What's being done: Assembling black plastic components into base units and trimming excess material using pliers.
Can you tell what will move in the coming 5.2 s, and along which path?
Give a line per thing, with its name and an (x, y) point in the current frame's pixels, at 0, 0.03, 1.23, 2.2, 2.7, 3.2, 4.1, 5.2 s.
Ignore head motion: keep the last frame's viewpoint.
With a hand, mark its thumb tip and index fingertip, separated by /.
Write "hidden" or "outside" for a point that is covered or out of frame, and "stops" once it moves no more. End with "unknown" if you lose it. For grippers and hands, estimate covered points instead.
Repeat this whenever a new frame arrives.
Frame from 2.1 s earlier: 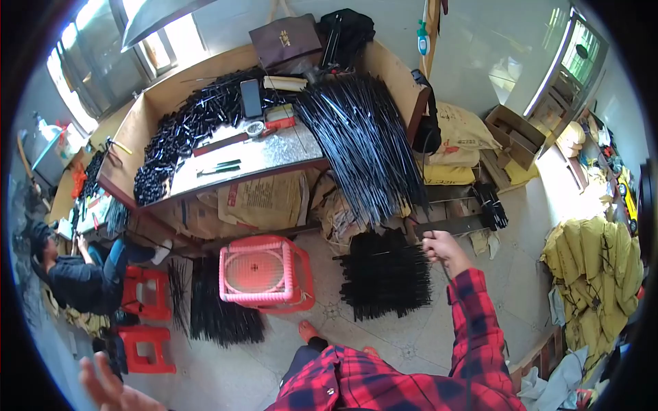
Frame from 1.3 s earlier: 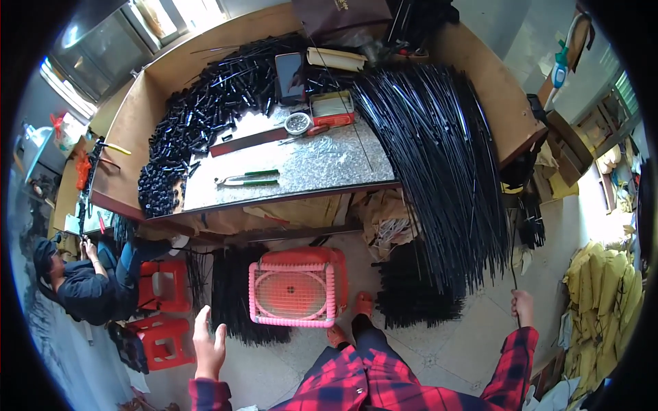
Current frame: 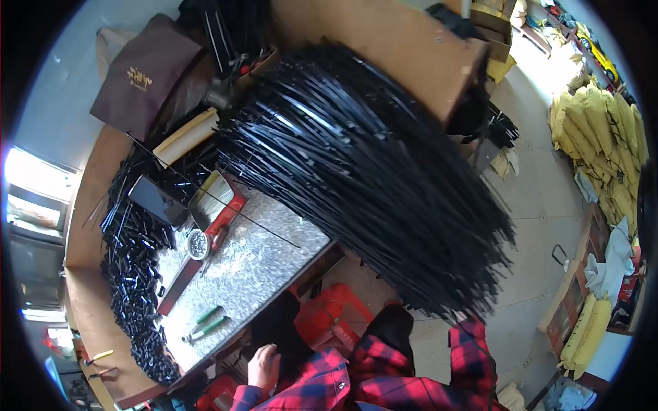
black power cable: (465, 336) (463, 338) outside hidden hidden hidden hidden hidden
pile of black plastic tubes: (132, 252) (132, 252) (132, 252) (132, 252) (132, 252) (132, 252) (132, 252) (141, 262)
left hand: (278, 357)/(274, 348) (279, 355)/(275, 347) (263, 362)/(262, 356) (225, 402)/(221, 401) (217, 401)/(212, 400) (161, 379)/(154, 377) (146, 330)/(143, 325) (123, 309)/(123, 308)
right hand: (442, 298)/(437, 297) (438, 299)/(433, 295) (163, 390)/(163, 376) unknown

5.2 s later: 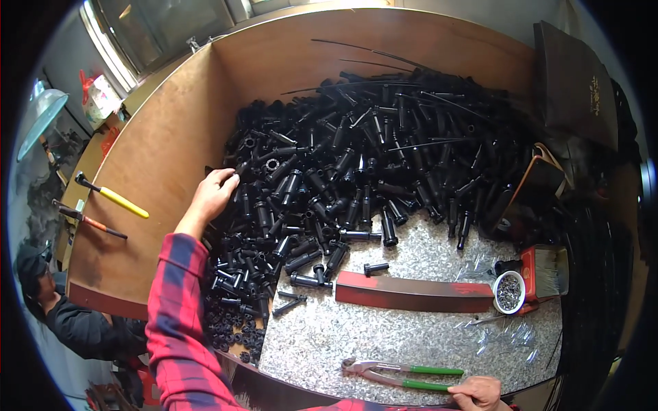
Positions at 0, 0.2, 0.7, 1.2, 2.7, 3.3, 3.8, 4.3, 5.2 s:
green-handled pliers: (403, 375) (403, 375) (403, 375) (403, 375) (404, 374) (426, 376) (430, 364) (447, 362) (476, 356)
single thin black rod: (559, 343) (559, 343) (559, 343) (559, 343) (559, 343) (559, 343) (559, 343) (566, 188) hidden
pile of black plastic tubes: (344, 170) (349, 169) (373, 161) (386, 161) (372, 165) (365, 150) stops
left hand: (236, 177)/(232, 171) (242, 151)/(233, 159) (298, 102)/(292, 100) (371, 107)/(369, 107) (301, 127)/(295, 112) (385, 389)/(403, 371) (409, 374)/(415, 356) unknown
right hand: (456, 393)/(452, 389) (460, 391)/(456, 387) (452, 401)/(451, 393) (452, 401)/(450, 394) (448, 393)/(446, 388) (460, 400)/(462, 395) (619, 277)/(617, 274) (548, 189)/(549, 194) unknown

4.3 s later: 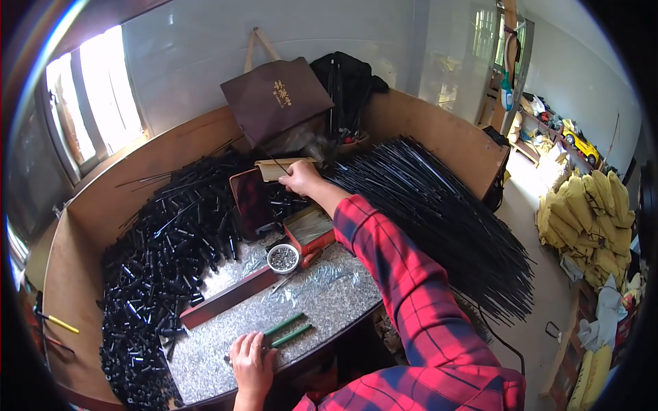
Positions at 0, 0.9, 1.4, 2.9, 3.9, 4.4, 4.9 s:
green-handled pliers: (281, 327) (300, 310) (283, 314) stops
bunch of black umbrella ribs: hidden hidden (458, 201) (416, 81) (158, 266) (148, 318) (159, 318)
right hand: (281, 181)/(289, 182) (453, 204)/(462, 179) (458, 208)/(465, 200) (431, 96)/(443, 94) (197, 265)/(185, 253) (251, 353)/(239, 329) (301, 327)/(292, 310)

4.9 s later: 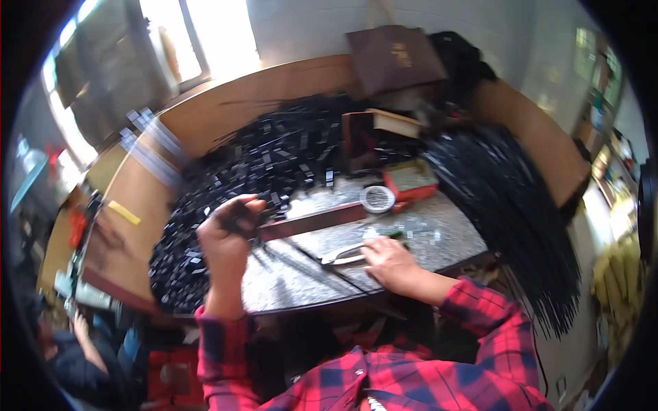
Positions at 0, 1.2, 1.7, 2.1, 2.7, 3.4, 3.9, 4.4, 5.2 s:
green-handled pliers: (355, 253) (384, 240) stops
bunch of black umbrella ribs: (242, 218) (236, 248) (281, 230) (331, 231) (298, 208) (304, 273) (324, 270) (319, 267) (317, 264)
left hand: (246, 212)/(251, 198) (249, 233)/(248, 224) (305, 226)/(305, 214) (344, 237)/(347, 215) (299, 199)/(302, 193) (305, 303)/(322, 270) (339, 314)/(336, 275) (330, 304)/(328, 272) (335, 307)/(337, 273)
right hand: (367, 269)/(365, 250) (517, 202)/(524, 204) (427, 180)/(435, 176) (356, 237)/(363, 233) (372, 280)/(362, 288) (359, 323)/(362, 321) (359, 318)/(351, 305) (345, 315)/(342, 307) (349, 314)/(343, 302)

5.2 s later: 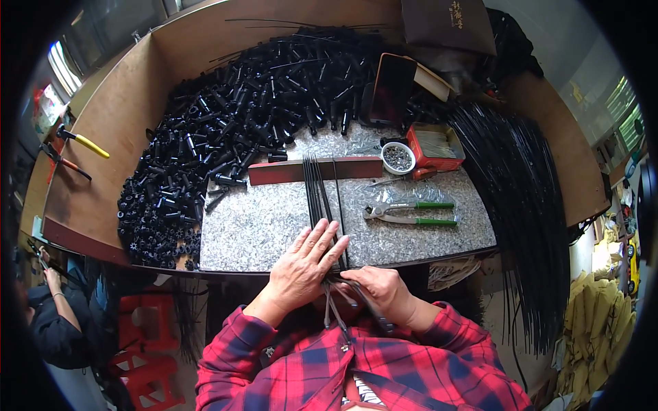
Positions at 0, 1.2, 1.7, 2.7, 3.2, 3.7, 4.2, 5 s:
left hand: (333, 274)/(345, 236) (325, 269)/(343, 238) (329, 269)/(340, 228) (342, 283)/(335, 222) stops
right hand: (350, 287)/(346, 273) (354, 285)/(350, 272) (435, 160)/(436, 154) (442, 151)/(440, 144) (448, 143)/(447, 140) (362, 163)/(350, 157) (359, 163)/(351, 160) (357, 163)/(348, 159)

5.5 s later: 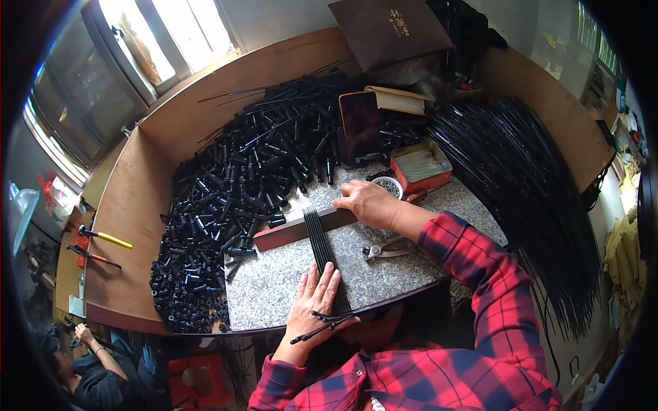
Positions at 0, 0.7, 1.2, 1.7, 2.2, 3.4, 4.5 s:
right hand: (349, 207)/(339, 205) (349, 207)/(335, 204) (345, 207)/(333, 204) (347, 208)/(333, 205) (344, 204)/(327, 202) (338, 203)/(324, 200) (371, 192)/(358, 187)

